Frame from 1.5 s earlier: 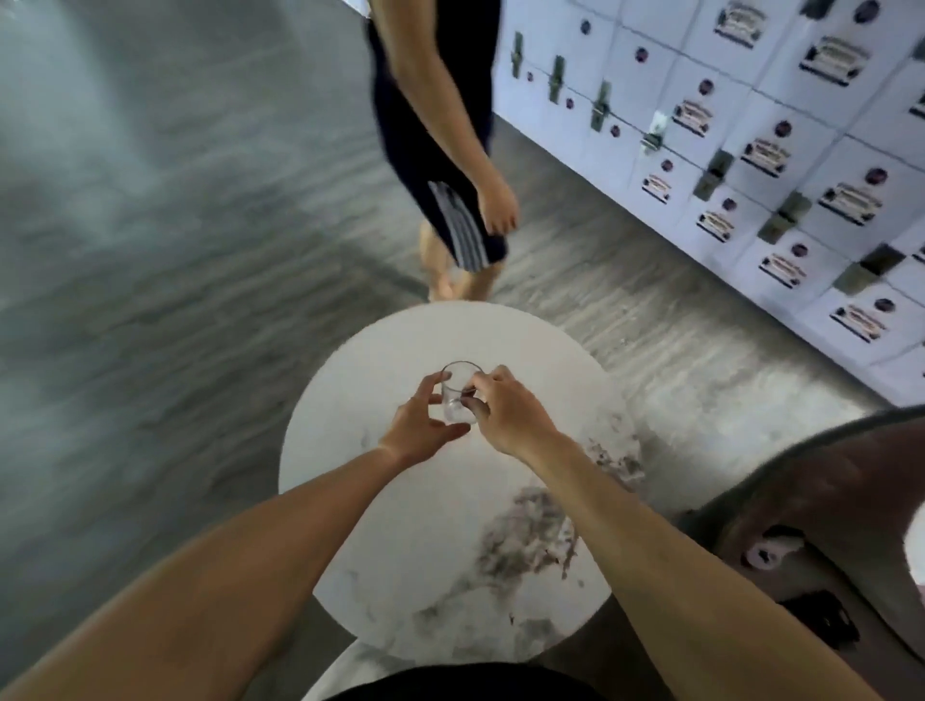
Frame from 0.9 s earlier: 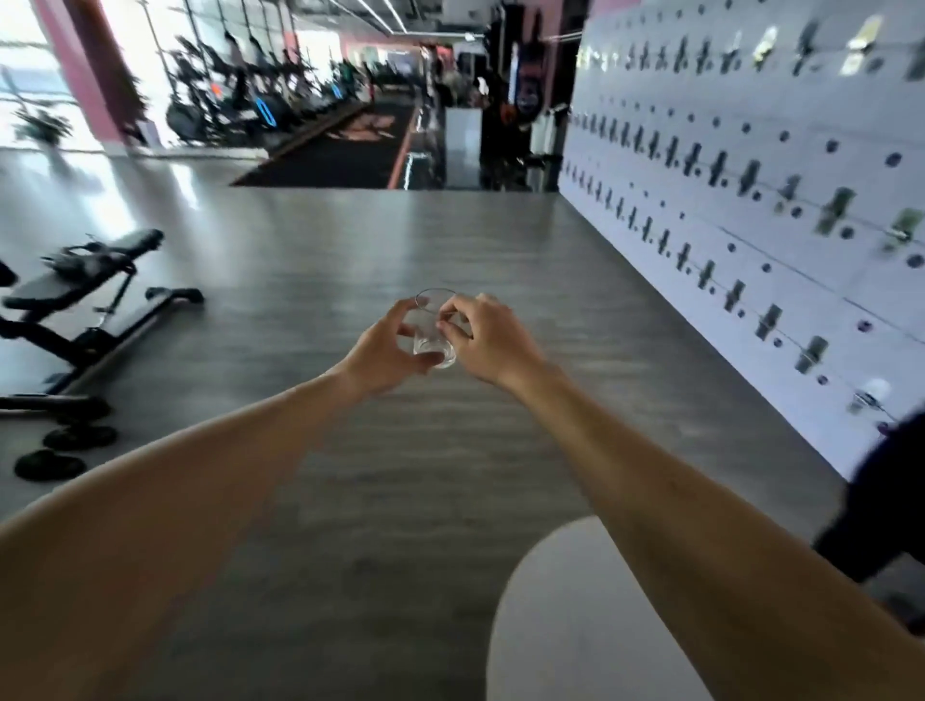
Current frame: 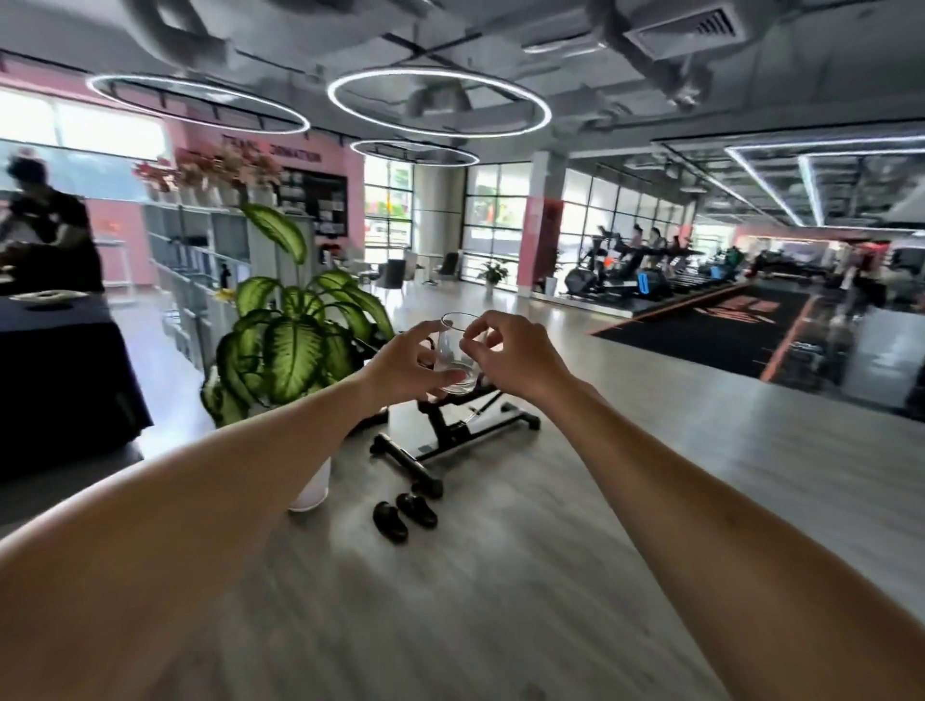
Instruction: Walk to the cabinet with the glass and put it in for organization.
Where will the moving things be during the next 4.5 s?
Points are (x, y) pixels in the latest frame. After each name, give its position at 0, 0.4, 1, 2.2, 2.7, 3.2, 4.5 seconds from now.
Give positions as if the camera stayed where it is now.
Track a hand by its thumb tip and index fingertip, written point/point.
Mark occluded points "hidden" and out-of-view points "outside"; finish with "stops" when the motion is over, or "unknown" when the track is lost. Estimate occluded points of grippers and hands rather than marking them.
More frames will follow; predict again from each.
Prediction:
clear drinking glass: (457, 353) (360, 319) (235, 289) (124, 252) (63, 244) outside outside
left hand: (463, 376)/(452, 325) (368, 339)/(357, 305) (245, 303)/(239, 278) (131, 258)/(120, 245) (68, 252)/(57, 240) outside outside
right hand: (459, 342)/(464, 341) (361, 311)/(365, 309) (238, 280)/(240, 277) (124, 245)/(127, 246) (63, 240)/(65, 240) outside outside

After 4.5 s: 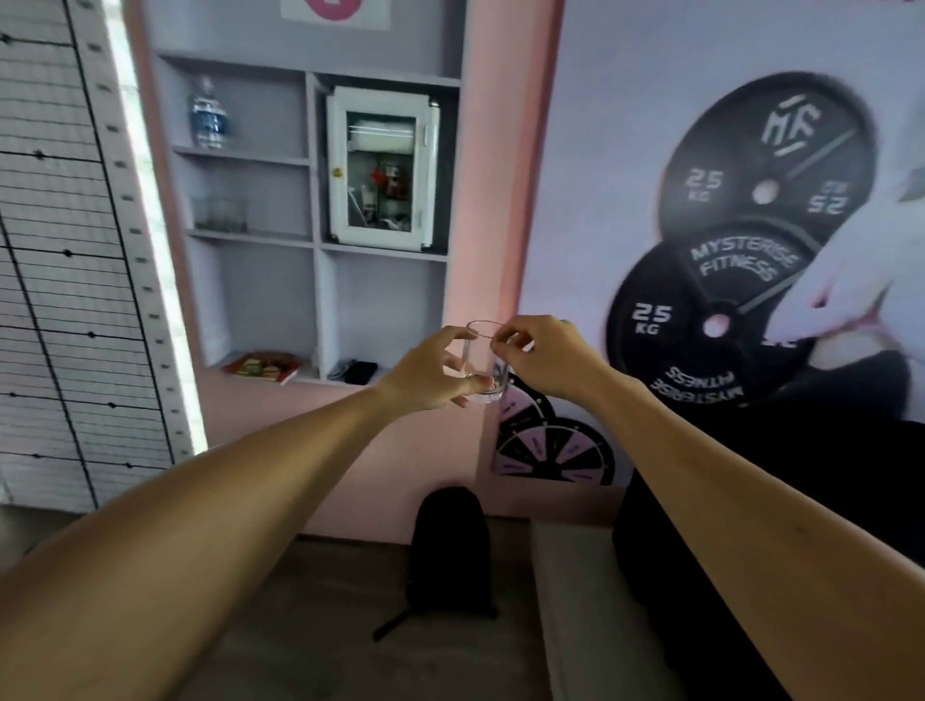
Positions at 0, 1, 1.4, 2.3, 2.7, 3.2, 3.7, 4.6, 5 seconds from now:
clear drinking glass: (484, 360) (294, 249) (252, 239) (252, 215) (251, 216) (251, 214) stops
clear drinking glass: hidden (226, 215) (226, 215) (226, 215) (226, 215) (226, 215) (226, 220) (272, 214) (259, 209)
left hand: (497, 382)/(481, 339) (301, 257)/(289, 241) (257, 242)/(246, 229) (259, 220)/(247, 212) (256, 220)/(242, 222) (252, 218)/(253, 215) (224, 219)/(215, 218) (275, 226)/(271, 220) (249, 227)/(248, 225)
right hand: (496, 343)/(490, 349) (298, 235)/(297, 238) (254, 227)/(253, 229) (255, 205)/(253, 207) (255, 205)/(252, 207) (258, 209)/(255, 202) (224, 208)/(225, 205) (278, 212)/(280, 204) (265, 205)/(265, 201)

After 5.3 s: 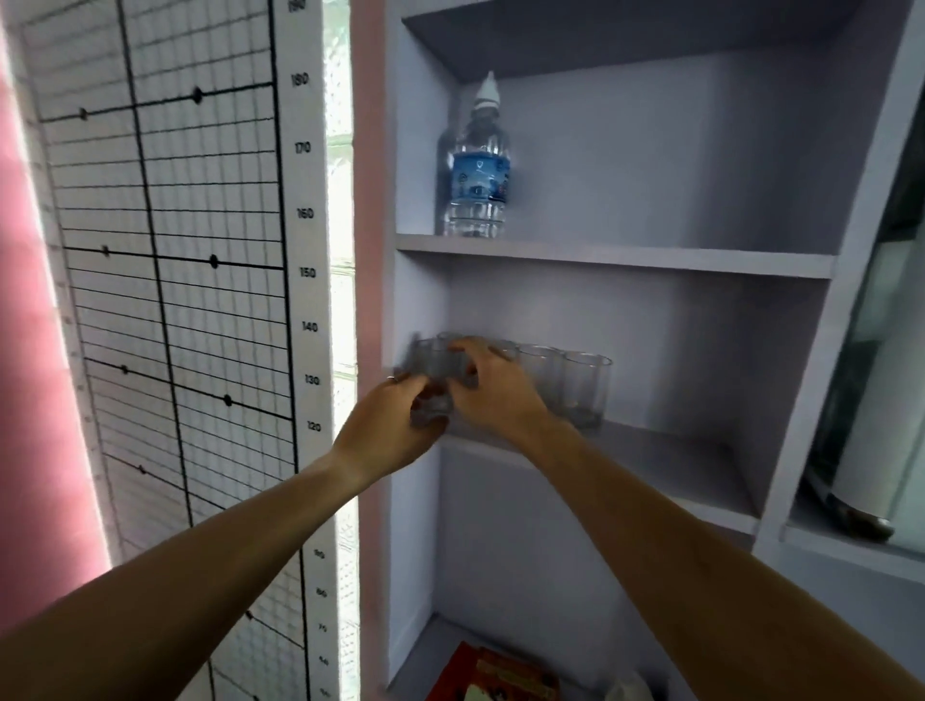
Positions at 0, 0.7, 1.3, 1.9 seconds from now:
clear drinking glass: (438, 377) (572, 405) (636, 403) (633, 398)
left hand: (443, 415)/(438, 400) (582, 434)/(549, 417) (620, 433)/(620, 412) (542, 405)/(547, 373)
right hand: (451, 379)/(447, 345) (585, 383)/(600, 393) (642, 383)/(659, 374) (622, 384)/(650, 366)

